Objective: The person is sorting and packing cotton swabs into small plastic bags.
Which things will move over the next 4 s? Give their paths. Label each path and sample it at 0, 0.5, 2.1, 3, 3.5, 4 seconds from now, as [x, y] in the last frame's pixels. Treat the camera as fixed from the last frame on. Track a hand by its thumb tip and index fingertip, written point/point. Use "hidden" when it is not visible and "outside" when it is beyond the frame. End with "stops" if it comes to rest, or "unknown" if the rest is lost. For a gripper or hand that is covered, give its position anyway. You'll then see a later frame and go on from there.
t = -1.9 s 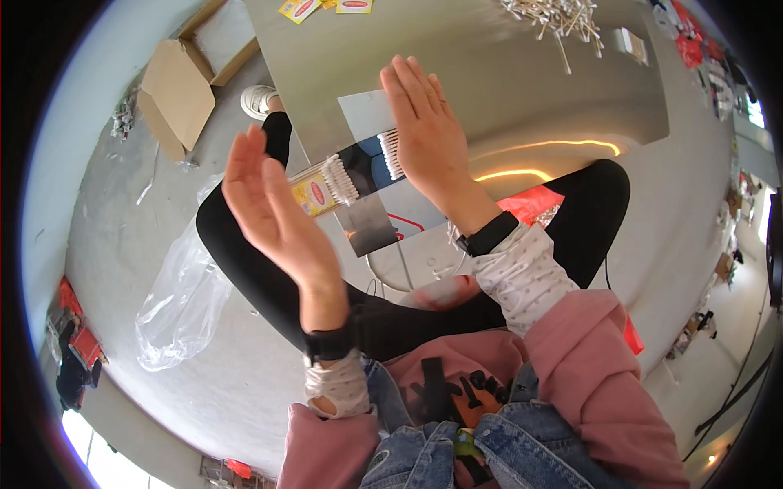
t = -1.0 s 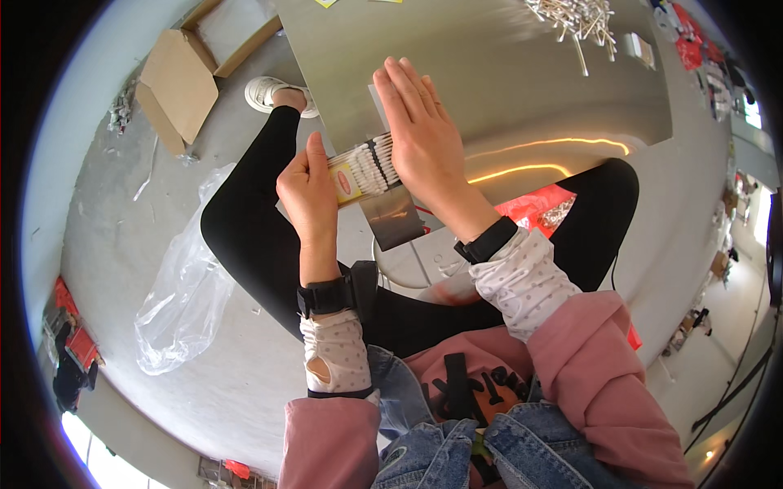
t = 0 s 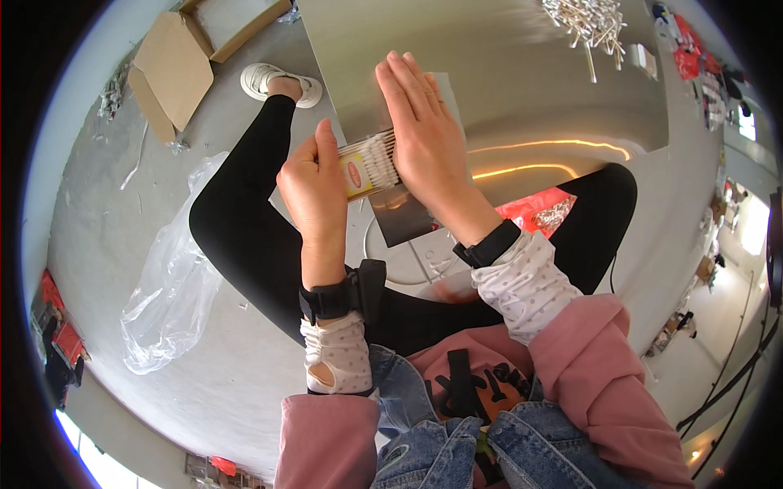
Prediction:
small clear plastic bag with yellow label: [351, 172] [350, 173] [335, 182] [320, 193] [286, 210] [375, 177]
row of cotton swabs: [384, 158] [378, 161] [366, 165] hidden hidden hidden
left hand: [326, 121]/[329, 152] [326, 121]/[328, 155] [351, 179]/[322, 168] [354, 171]/[314, 171] [324, 181]/[293, 184] [389, 183]/[389, 156]
right hand: [398, 111]/[387, 66] [392, 113]/[379, 69] [418, 121]/[373, 98] [390, 129]/[351, 105] [334, 156]/[315, 123] [432, 209]/[444, 126]

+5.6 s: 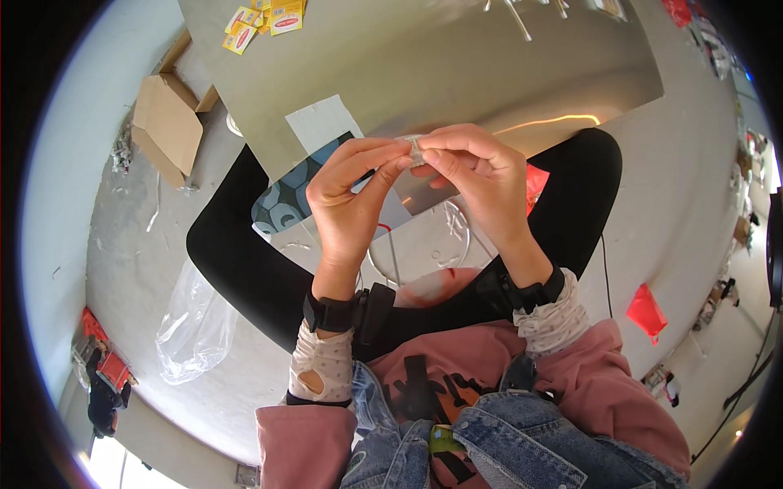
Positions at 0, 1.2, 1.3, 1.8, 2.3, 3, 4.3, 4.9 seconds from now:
left hand: [406, 159]/[404, 145] [418, 158]/[409, 126] [418, 159]/[412, 127] [400, 160]/[402, 141] [420, 174]/[417, 141] [421, 160]/[423, 139] [401, 155]/[401, 120] [404, 148]/[396, 115]
right hand: [432, 148]/[426, 141] [449, 142]/[443, 126] [447, 142]/[442, 131] [453, 144]/[449, 142] [455, 150]/[452, 149] [445, 148]/[439, 139] stops

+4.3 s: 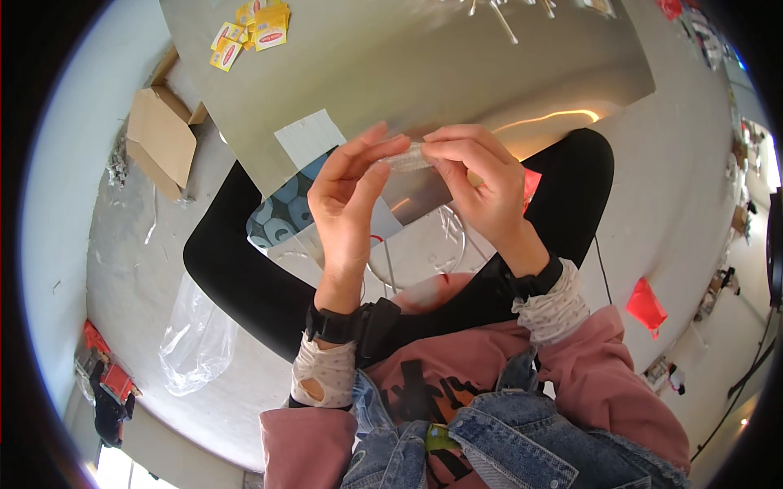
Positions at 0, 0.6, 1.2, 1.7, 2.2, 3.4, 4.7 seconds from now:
small clear plastic bag with yellow label: [410, 159] [412, 165] [406, 163] [416, 162] [419, 164] [424, 165] [429, 164]
left hand: [388, 169]/[386, 134] [390, 162]/[381, 129] [412, 177]/[406, 150] [408, 176]/[408, 159] [405, 177]/[403, 161] [411, 176]/[412, 161] [417, 175]/[416, 157]
right hand: [433, 153]/[431, 150] [431, 157]/[427, 153] [433, 157]/[428, 155] [436, 159]/[433, 156] [448, 161]/[444, 158] [446, 159]/[446, 157] [457, 161]/[448, 154]

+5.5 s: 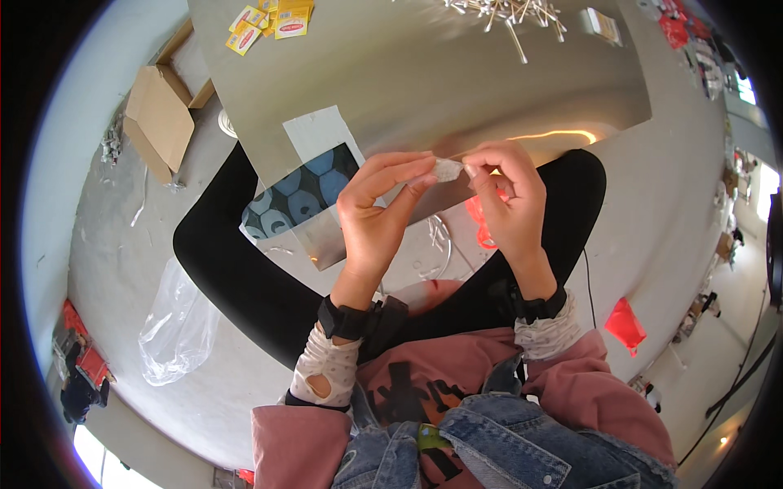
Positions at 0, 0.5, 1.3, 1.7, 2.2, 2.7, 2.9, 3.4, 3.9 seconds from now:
small clear plastic bag with yellow label: [442, 170] [443, 169] [427, 177] [428, 178] [428, 168] [414, 172] [413, 173] [418, 184] [420, 191]
left hand: [430, 179]/[429, 162] [430, 176]/[430, 160] [417, 188]/[427, 161] [423, 188]/[427, 164] [423, 190]/[425, 172] [408, 192]/[408, 181] [402, 193]/[403, 180] [406, 192]/[402, 170] [415, 203]/[416, 189]
right hand: [471, 166]/[467, 163] [466, 170]/[468, 156] [451, 183]/[444, 159] [450, 182]/[444, 160] [442, 183]/[439, 173] [434, 184]/[432, 180] [441, 179]/[438, 174] [441, 188]/[438, 174] [439, 202]/[435, 176]

